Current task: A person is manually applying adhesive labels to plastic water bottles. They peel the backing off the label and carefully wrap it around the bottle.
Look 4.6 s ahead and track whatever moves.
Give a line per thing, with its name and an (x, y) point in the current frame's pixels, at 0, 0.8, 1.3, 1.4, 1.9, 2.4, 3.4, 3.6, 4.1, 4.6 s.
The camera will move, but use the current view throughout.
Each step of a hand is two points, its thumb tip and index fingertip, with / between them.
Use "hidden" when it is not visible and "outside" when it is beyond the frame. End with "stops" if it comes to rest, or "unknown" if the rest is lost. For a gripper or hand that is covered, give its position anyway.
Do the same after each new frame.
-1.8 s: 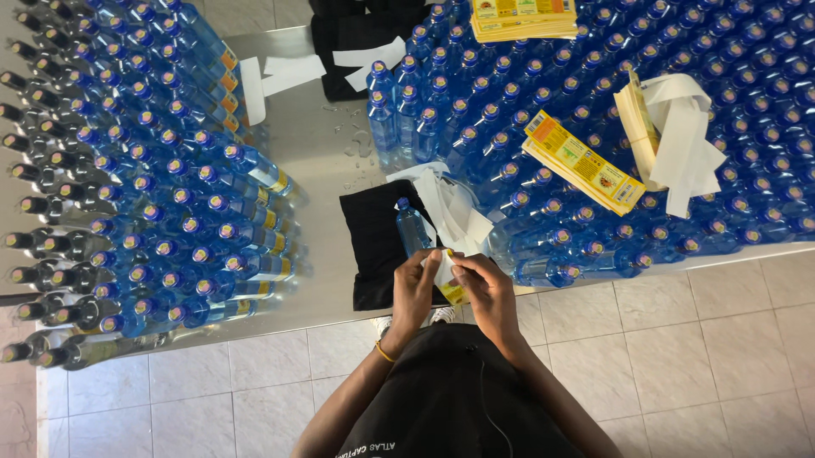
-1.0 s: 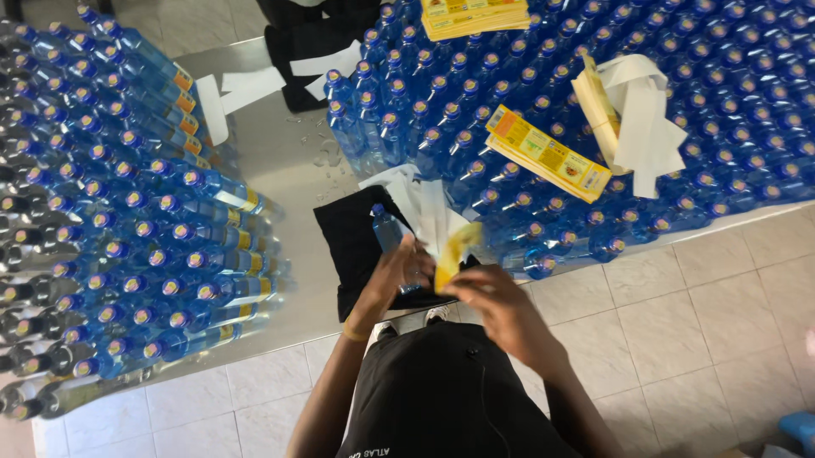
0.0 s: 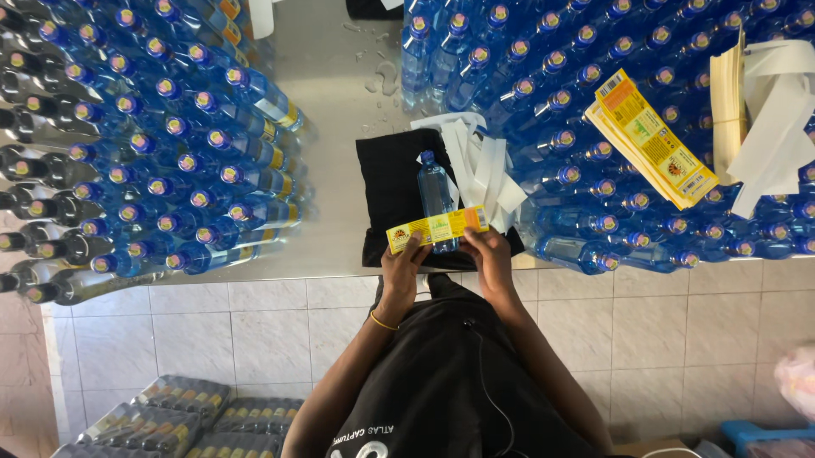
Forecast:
blue plastic water bottle: (437, 198) (437, 198) (437, 198) (437, 198) (437, 198) (429, 201) (385, 227) (385, 227) (413, 229) (443, 207)
yellow adhesive label: (437, 229) (439, 232) (438, 234) (438, 234) (439, 234) (437, 234) (419, 259) (421, 261) (442, 267) (440, 276)
left hand: (420, 233)/(412, 235) (421, 231)/(414, 237) (422, 234)/(415, 237) (422, 234)/(415, 237) (423, 235)/(415, 239) (430, 235)/(419, 244) (374, 184)/(366, 169) (377, 183)/(367, 168) (400, 209)/(389, 156) (416, 260)/(421, 199)
right hand: (464, 229)/(467, 227) (460, 233)/(465, 235) (462, 235)/(467, 237) (462, 235)/(466, 237) (463, 233)/(468, 235) (440, 242)/(472, 232) (415, 267)/(426, 219) (409, 283)/(424, 225) (445, 287)/(435, 229) (457, 285)/(450, 219)

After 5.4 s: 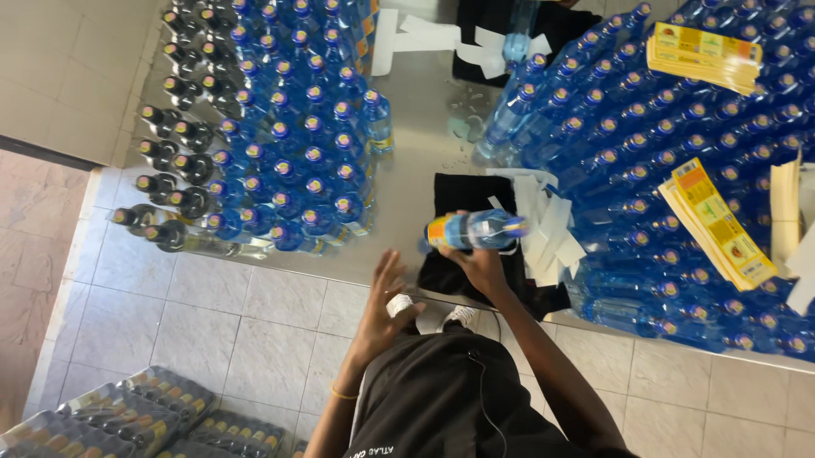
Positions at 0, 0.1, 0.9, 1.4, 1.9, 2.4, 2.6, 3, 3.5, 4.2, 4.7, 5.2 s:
blue plastic water bottle: (474, 232) (454, 218) (413, 176) (384, 147) stops
blue plastic water bottle: hidden hidden hidden (619, 258) (573, 225) (496, 261) (511, 243) stops
yellow adhesive label: (442, 232) (431, 221) (404, 183) (388, 160) stops
yellow adhesive label: hidden hidden (734, 216) (713, 204) (751, 240) (550, 258) (560, 252) (519, 246) (536, 258) (564, 272) (552, 268) (542, 280)
white label backing strip: hidden hidden hidden hidden hidden hidden (538, 251) (501, 246) (518, 258) (542, 272) (532, 269) (518, 280)
left hand: (428, 311)/(399, 253) (411, 308)/(382, 257) (469, 265)/(474, 246) (609, 260)/(627, 223) (545, 225)/(508, 189) (501, 238)/(482, 215) (495, 224)/(492, 223) (486, 235)/(489, 235) (515, 257)/(513, 255) (532, 266)/(531, 262) (515, 250)/(517, 245) (523, 250)/(524, 220)
right hand: (436, 249)/(456, 215) (429, 233)/(446, 204) (549, 202)/(561, 189) (712, 226)/(739, 212) (750, 259)/(761, 256) (557, 275)/(556, 266) (562, 275)/(564, 262) (541, 280)/(534, 267) (513, 270)/(532, 246) (560, 266)/(557, 253) (573, 278)/(570, 274) (568, 259)/(563, 246)

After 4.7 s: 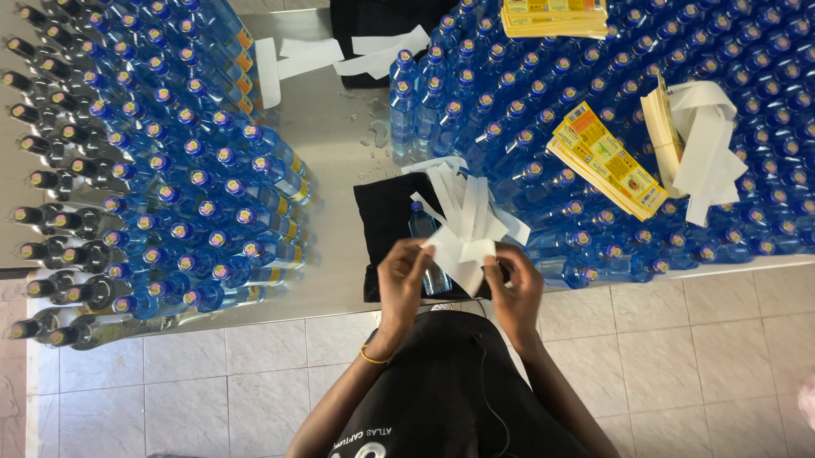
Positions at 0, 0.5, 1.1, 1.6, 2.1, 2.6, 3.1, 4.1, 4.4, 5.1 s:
yellow adhesive label: (458, 258) (446, 275) (461, 253) (470, 272) (503, 243) (565, 270) (414, 274) (432, 275) stops
white label backing strip: (458, 258) (445, 274) (457, 252) (456, 267) (472, 236) (464, 208) (469, 213) stops
left hand: (428, 249)/(430, 243) (431, 248)/(425, 218) (436, 272)/(441, 245) (458, 258)/(465, 245) (451, 211)/(459, 211) (461, 188)/(438, 165) (396, 270)/(400, 262) (416, 276)/(409, 282) stops
right hand: (487, 259)/(484, 256) (471, 245)/(465, 234) (484, 253)/(476, 243) (472, 265)/(463, 258) (539, 262)/(536, 253) (568, 286)/(562, 270) (464, 308)/(449, 305) (445, 275)/(453, 272) stops

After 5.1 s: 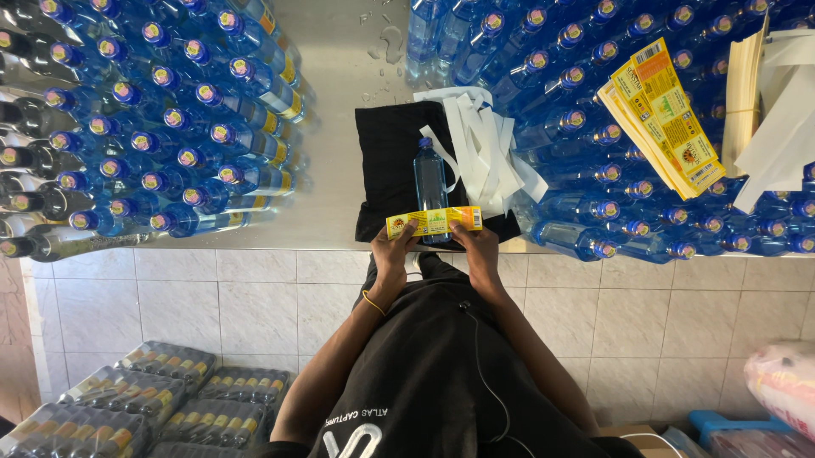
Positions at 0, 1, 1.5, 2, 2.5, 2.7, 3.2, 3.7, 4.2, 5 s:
blue plastic water bottle: (430, 190) (403, 205) (401, 224) (399, 208) (423, 211) (422, 202) (417, 183) (407, 190) (309, 142) (281, 121)
yellow adhesive label: (433, 223) (421, 239) (423, 242) (430, 237) (447, 244) (439, 237) (423, 234) (403, 237) (357, 190) (298, 131)
yellow adhesive label: hidden hidden hidden hidden hidden hidden hidden hidden (653, 127) (689, 105)
left hand: (416, 219)/(409, 226) (324, 243)/(362, 220) (409, 203)/(401, 150) (400, 166)/(385, 144) (366, 215)/(390, 139) (396, 244)/(421, 200) (409, 242)/(388, 178) (406, 288)/(372, 200) (317, 281)/(297, 238) (465, 74)/(474, 48)
right hand: (447, 222)/(453, 223) (436, 257)/(448, 215) (444, 206)/(456, 163) (410, 253)/(433, 202) (454, 292)/(428, 234) (455, 279)/(422, 232) (427, 262)/(421, 199) (408, 256)/(409, 199) (294, 155)/(307, 125) (665, 154)/(684, 140)

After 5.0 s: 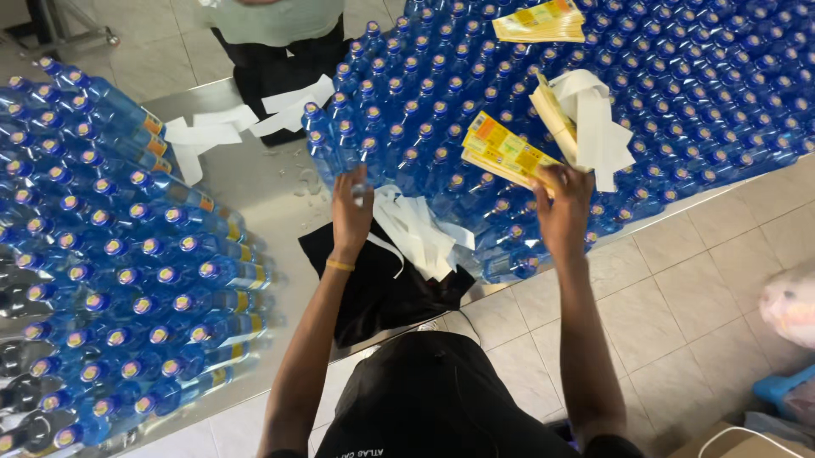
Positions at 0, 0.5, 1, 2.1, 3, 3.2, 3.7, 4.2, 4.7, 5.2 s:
blue plastic water bottle: (360, 195) (375, 179) (346, 250) (352, 274) stops
yellow adhesive label: (512, 150) (522, 143) (527, 144) (356, 275) (381, 289) (384, 288) (385, 283) (386, 311) (389, 283) (386, 282)
white label backing strip: hidden hidden hidden (363, 269) (390, 283) (393, 284) (393, 278) (396, 307) (398, 278) (389, 272)
left hand: (368, 186)/(367, 167) (388, 183)/(370, 161) (307, 215)/(269, 218) (345, 268)/(351, 271) (372, 283)/(381, 275) (378, 285)/(383, 279) (368, 278)/(375, 274) (383, 275)/(389, 274) (390, 279)/(396, 268) (371, 274)/(381, 271)
right hand: (532, 182)/(536, 169) (529, 167)/(539, 144) (540, 157)/(550, 146) (402, 294)/(393, 286) (388, 293)/(385, 266) (390, 294)/(387, 268) (402, 278)/(399, 256) (402, 272)/(397, 277) (403, 280)/(400, 276) (409, 279)/(408, 278)

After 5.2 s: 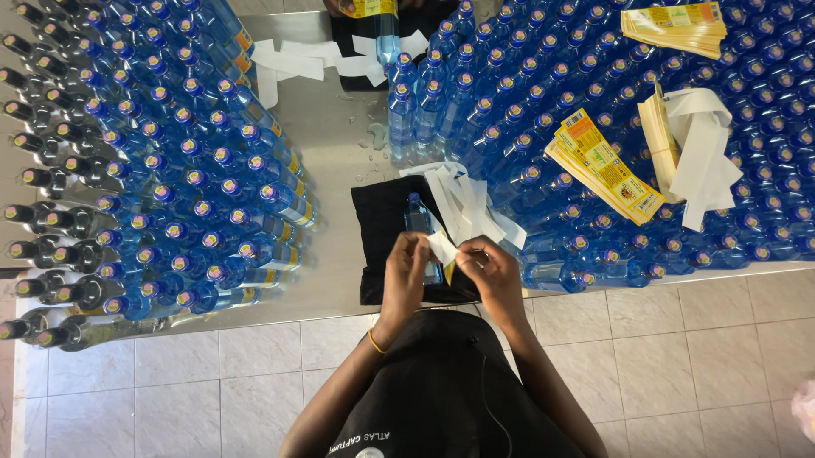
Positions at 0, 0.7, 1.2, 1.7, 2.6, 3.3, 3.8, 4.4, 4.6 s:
yellow adhesive label: (444, 253) (471, 259) (459, 257) (434, 243) (363, 251) (451, 238) (425, 262) (424, 269) (423, 269)
white label backing strip: (441, 246) (470, 258) (458, 256) (455, 256) (487, 223) (491, 204) stops
left hand: (421, 242)/(431, 243) (398, 252)/(402, 240) (440, 242)/(441, 244) (459, 248)/(463, 248) (343, 243)/(348, 239) (428, 270)/(439, 270) (416, 264)/(410, 270) (417, 267)/(412, 277) (417, 268)/(410, 279)
right hand: (460, 258)/(458, 256) (498, 242)/(498, 235) (483, 245)/(476, 241) (462, 245)/(455, 237) (485, 247)/(492, 231) (455, 245)/(456, 238) (440, 260)/(444, 258) (434, 267)/(441, 270) (434, 267)/(441, 269)

